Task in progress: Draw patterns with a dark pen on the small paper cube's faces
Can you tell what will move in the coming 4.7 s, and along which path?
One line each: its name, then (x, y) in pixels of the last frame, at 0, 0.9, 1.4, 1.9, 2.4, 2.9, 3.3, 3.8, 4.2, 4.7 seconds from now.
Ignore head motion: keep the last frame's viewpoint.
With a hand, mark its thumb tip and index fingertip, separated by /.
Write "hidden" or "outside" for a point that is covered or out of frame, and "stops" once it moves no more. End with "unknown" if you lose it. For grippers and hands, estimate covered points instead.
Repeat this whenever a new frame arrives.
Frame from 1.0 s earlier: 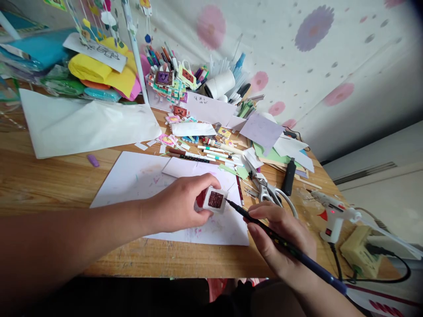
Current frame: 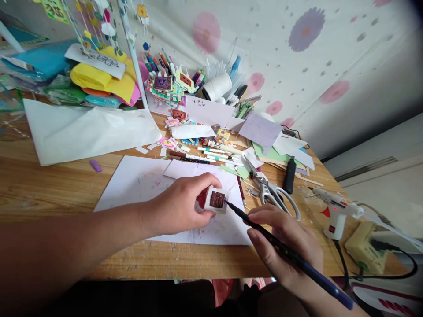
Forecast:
dark brush pen: (288, 254) (295, 266) (291, 269) (293, 272) (296, 271) (300, 268) (302, 268) (308, 268) (313, 268) (314, 271)
left hand: (208, 210)/(219, 194) (209, 211)/(219, 194) (210, 210)/(218, 193) (210, 210)/(218, 194) (210, 211)/(219, 194) (210, 211)/(219, 194) (211, 212)/(221, 195) (211, 215)/(223, 196) stops
right hand: (252, 235)/(253, 226) (255, 243)/(254, 233) (253, 247)/(252, 238) (255, 249)/(253, 240) (256, 247)/(254, 239) (261, 245)/(259, 236) (265, 246)/(266, 237) (270, 247)/(270, 239) (272, 247)/(272, 240) (272, 251)/(271, 241)

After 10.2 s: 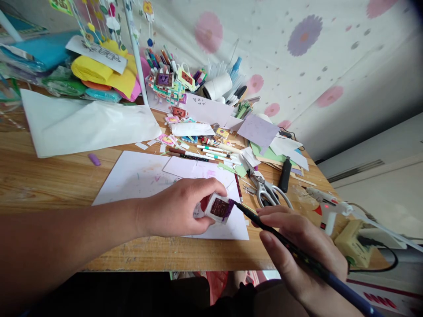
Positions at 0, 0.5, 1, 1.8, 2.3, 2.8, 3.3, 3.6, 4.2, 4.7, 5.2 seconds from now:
dark brush pen: (304, 257) (307, 259) (309, 258) (307, 259) (302, 260) (316, 259) (314, 262) (309, 266) (307, 268) stops
right hand: (263, 237)/(264, 227) (265, 236)/(265, 225) (267, 235)/(268, 228) (265, 236)/(265, 226) (260, 239)/(261, 229) (275, 235)/(275, 228) (272, 238)/(273, 230) (270, 244)/(270, 235) (266, 244)/(267, 235) (266, 244)/(265, 234) (266, 247)/(265, 240)

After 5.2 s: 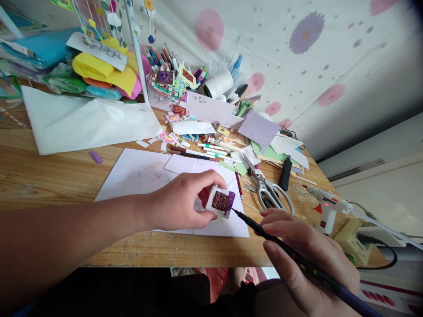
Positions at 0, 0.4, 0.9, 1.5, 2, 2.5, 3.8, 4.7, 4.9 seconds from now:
dark brush pen: (306, 264) (304, 264) (302, 270) (298, 266) (299, 264) (299, 268) (303, 268) (293, 268) (293, 268)
right hand: (266, 243)/(266, 236) (266, 245)/(265, 236) (264, 251)/(264, 243) (261, 248)/(260, 237) (263, 247)/(261, 236) (263, 248)/(262, 240) (267, 246)/(266, 240) (258, 250)/(257, 240) (258, 251)/(256, 241)

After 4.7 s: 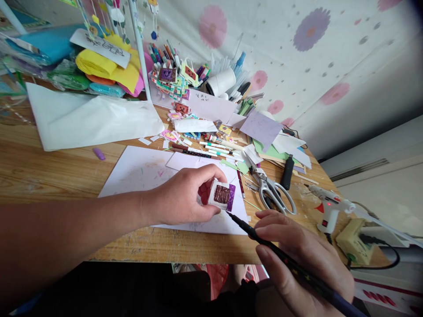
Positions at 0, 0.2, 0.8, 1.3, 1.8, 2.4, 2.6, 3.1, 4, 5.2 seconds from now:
dark brush pen: (296, 265) (296, 265) (297, 266) (299, 267) (290, 266) (300, 266) (289, 266) (296, 267) (287, 268) (289, 268)
right hand: (260, 247)/(260, 237) (260, 248)/(259, 238) (263, 247)/(263, 239) (261, 248)/(261, 239) (257, 246)/(256, 235) (262, 243)/(260, 235) (255, 247)/(254, 237) (259, 245)/(257, 237) (250, 246)/(248, 235) (255, 244)/(253, 235)

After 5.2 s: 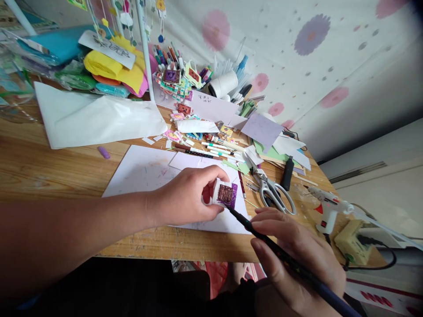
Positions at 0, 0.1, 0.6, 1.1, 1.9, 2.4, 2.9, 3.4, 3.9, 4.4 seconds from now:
small paper cube: (223, 194) (223, 194) (224, 194) (224, 192) (232, 194) (230, 205) (222, 193) stops
dark brush pen: (291, 262) (290, 261) (301, 262) (317, 251) (279, 208) (276, 207) (285, 227) (298, 255) stops
left hand: (219, 206)/(227, 186) (218, 206)/(227, 186) (219, 206)/(227, 187) (219, 205)/(226, 186) (228, 221)/(221, 189) (223, 220)/(235, 187) (219, 204)/(225, 188) stops
right hand: (257, 241)/(256, 232) (256, 240)/(255, 231) (263, 241)/(262, 233) (278, 230)/(281, 210) (250, 197)/(254, 191) (248, 202)/(250, 194) unknown

